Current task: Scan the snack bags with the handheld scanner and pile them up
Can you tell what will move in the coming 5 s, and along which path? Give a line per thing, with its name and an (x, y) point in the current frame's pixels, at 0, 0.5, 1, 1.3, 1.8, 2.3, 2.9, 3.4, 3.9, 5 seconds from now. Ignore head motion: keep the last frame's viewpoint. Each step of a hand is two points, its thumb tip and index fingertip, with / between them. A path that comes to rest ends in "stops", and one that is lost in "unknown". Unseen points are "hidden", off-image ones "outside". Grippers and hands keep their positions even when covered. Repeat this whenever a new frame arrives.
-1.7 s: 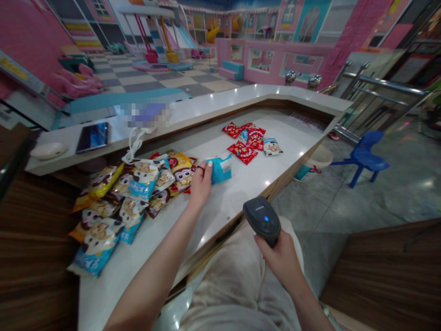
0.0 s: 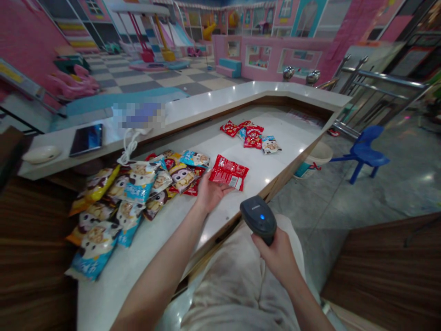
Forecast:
black handheld barcode scanner: (258, 217) (257, 217) (261, 218) (262, 218) (268, 212) (270, 214) (264, 221) (257, 219) (258, 216) (265, 211)
red snack bag: (229, 172) (231, 172) (214, 157) (187, 162) (182, 161) stops
red snack bag: (254, 139) (254, 139) (254, 139) (254, 139) (254, 139) (251, 146) (239, 176) (237, 174) (238, 175) hidden
left hand: (213, 170)/(226, 172) (217, 170)/(227, 172) (208, 161)/(211, 157) (199, 168)/(188, 154) (255, 153)/(251, 136) (257, 159)/(252, 147) (241, 191)/(238, 174) (220, 173)/(231, 173) (222, 176)/(232, 174) (215, 144)/(205, 138)
right hand: (255, 233)/(253, 230) (253, 233)/(251, 232) (257, 235)/(255, 232) (259, 234)/(257, 235) (264, 226)/(263, 229) (266, 229)/(264, 228) (260, 238)/(258, 237) (253, 235)/(252, 235) (252, 232)/(251, 231) (261, 225)/(259, 227)

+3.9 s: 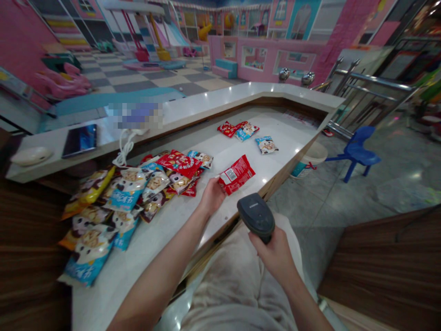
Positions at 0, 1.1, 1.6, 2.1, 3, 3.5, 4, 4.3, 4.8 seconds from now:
black handheld barcode scanner: (256, 215) (263, 210) (262, 201) (265, 214) (258, 212) (260, 211) (265, 213) (265, 213) (270, 204)
red snack bag: (236, 175) hidden (176, 152) stops
red snack bag: (228, 129) (228, 129) (227, 127) (234, 161) (236, 176) (239, 177) (227, 159) (201, 152) (199, 153)
left hand: (221, 176)/(230, 174) (212, 145)/(203, 139) (236, 137)/(231, 126) (240, 178)/(238, 163) (222, 175)/(226, 171) (223, 176)/(226, 171) (214, 161)/(215, 153) (200, 151)/(199, 151) (247, 145)/(247, 134)
right hand: (252, 231)/(250, 230) (259, 224)/(258, 226) (260, 214)/(258, 215) (262, 228)/(261, 232) (254, 228)/(252, 227) (254, 226)/(252, 226) (260, 227)/(257, 228) (261, 228)/(258, 230) (266, 216)/(265, 220)

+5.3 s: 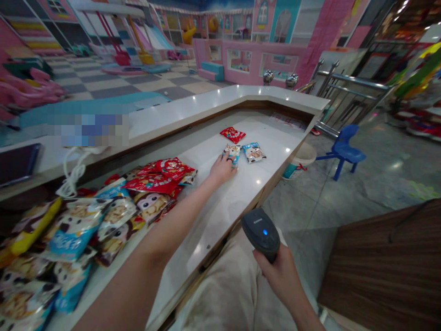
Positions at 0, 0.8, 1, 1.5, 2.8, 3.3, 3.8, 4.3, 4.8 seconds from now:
black handheld barcode scanner: (261, 233) (258, 243) (250, 243) (253, 243) (258, 241) (261, 237) (259, 223) (262, 227) (258, 250)
blue and white snack bag: (232, 154) (218, 190) (217, 189) (215, 190) (210, 181) (139, 173) (150, 174) stops
red snack bag: (233, 134) (233, 134) (233, 134) (233, 134) (233, 134) (233, 134) (233, 133) (228, 151) (213, 194)
left hand: (236, 169)/(233, 157) (201, 194)/(210, 192) (197, 191)/(207, 189) (195, 190)/(209, 187) (199, 187)/(200, 182) (183, 172)/(176, 160) (241, 146)/(237, 133) (234, 159)/(230, 152) (209, 207)/(207, 193)
right hand: (257, 249)/(258, 256) (252, 265)/(251, 265) (246, 264)/(243, 260) (246, 263)/(245, 262) (252, 264)/(250, 259) (256, 256)/(253, 252) (255, 237)/(255, 244) (257, 241)/(256, 246) (253, 272)/(251, 274)

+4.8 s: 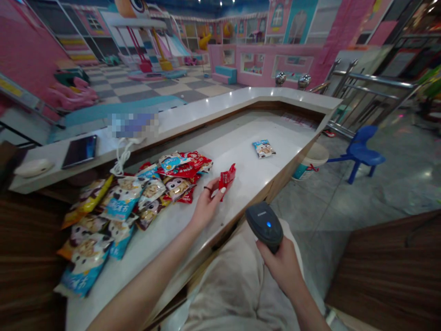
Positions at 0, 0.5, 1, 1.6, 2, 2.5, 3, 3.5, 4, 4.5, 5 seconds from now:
black handheld barcode scanner: (265, 225) (252, 227) (252, 227) (261, 225) (266, 221) (273, 218) (265, 228) (251, 231) (245, 226) (245, 226) (253, 228)
red snack bag: (227, 178) (225, 184) (226, 184) (213, 173) (208, 177) stops
blue and white snack bag: (264, 148) (264, 148) (264, 148) (264, 148) (264, 148) (264, 147) (241, 178) (226, 193) (225, 192) (227, 192) (196, 179)
left hand: (223, 189)/(222, 179) (209, 185)/(214, 183) (209, 185)/(214, 183) (215, 185)/(219, 176) (240, 176)/(245, 163) (267, 157)/(269, 147) (238, 191)/(237, 177) (211, 189)/(218, 187) (217, 193)/(220, 187) (217, 193)/(220, 188) (192, 189)/(186, 173)
right hand: (260, 241)/(258, 244) (249, 244)/(247, 242) (249, 244)/(248, 243) (257, 241)/(256, 237) (262, 236)/(262, 237) (270, 232)/(270, 235) (262, 244)/(258, 240) (248, 249)/(246, 245) (242, 244)/(241, 241) (242, 245)/(241, 243) (249, 246)/(247, 242)

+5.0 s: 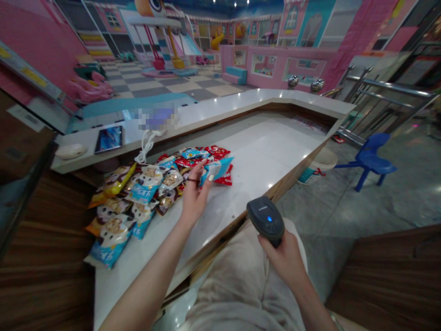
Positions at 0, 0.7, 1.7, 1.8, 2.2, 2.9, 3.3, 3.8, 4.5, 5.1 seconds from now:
black handheld barcode scanner: (266, 219) (266, 230) (268, 233) (269, 234) (267, 233) (262, 232) (246, 228) (249, 229) (276, 228) (272, 227)
blue and white snack bag: (217, 169) (187, 178) (187, 178) (187, 178) (191, 174) (220, 195) (226, 198) (227, 199) (269, 158) (270, 157)
left hand: (211, 178)/(206, 164) (214, 214)/(216, 214) (211, 204)/(208, 199) (200, 191)/(198, 178) (201, 177)/(194, 163) (204, 189)/(212, 187) (218, 196)/(222, 195) (219, 196)/(221, 195) (273, 164)/(275, 156) (254, 179)/(259, 161)
right hand: (261, 235)/(259, 231) (262, 246)/(261, 247) (264, 251)/(262, 248) (264, 251)/(262, 249) (262, 249)/(261, 250) (259, 248)/(258, 248) (246, 247)/(242, 241) (247, 247)/(244, 243) (269, 243)/(269, 246) (267, 242)/(264, 243)

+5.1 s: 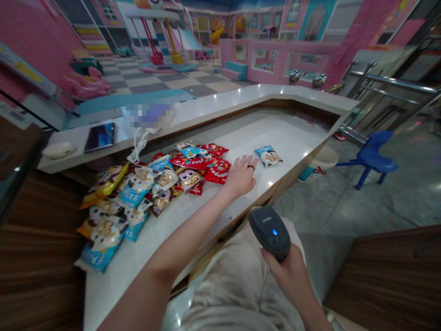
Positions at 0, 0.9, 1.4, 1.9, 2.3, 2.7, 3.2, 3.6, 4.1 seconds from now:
black handheld barcode scanner: (270, 231) (264, 231) (252, 229) (255, 227) (258, 229) (270, 223) (271, 214) (258, 205) (255, 207)
red snack bag: (216, 150) (216, 150) (216, 150) (216, 150) (216, 150) (216, 150) (216, 150) (212, 147) (232, 167)
red snack bag: (218, 171) (227, 184) (226, 189) (226, 189) (226, 188) (253, 144) (264, 149) (261, 151) (261, 151)
left hand: (252, 178)/(257, 160) (222, 186)/(222, 181) (214, 189)/(216, 187) (216, 190)/(216, 187) (216, 188)/(216, 186) (248, 150)/(250, 143) (262, 153)/(261, 141) (226, 148)/(227, 148) (222, 164)/(223, 161)
right hand: (264, 247)/(262, 247) (260, 248)/(259, 251) (250, 245)/(248, 243) (251, 245)/(251, 247) (255, 245)/(254, 246) (266, 239)/(264, 240) (266, 227)/(265, 226) (255, 218)/(255, 216) (250, 220)/(250, 219)

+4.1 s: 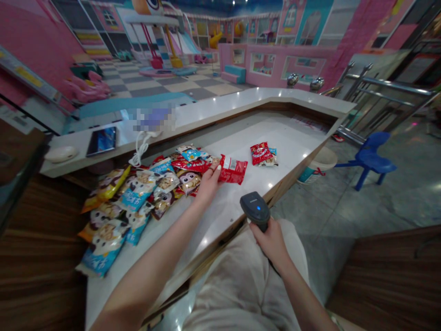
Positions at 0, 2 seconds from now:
black handheld barcode scanner: (256, 209) (262, 218)
left hand: (222, 166)/(223, 163) (233, 164)/(232, 155)
right hand: (251, 222)/(251, 220) (256, 233)/(255, 233)

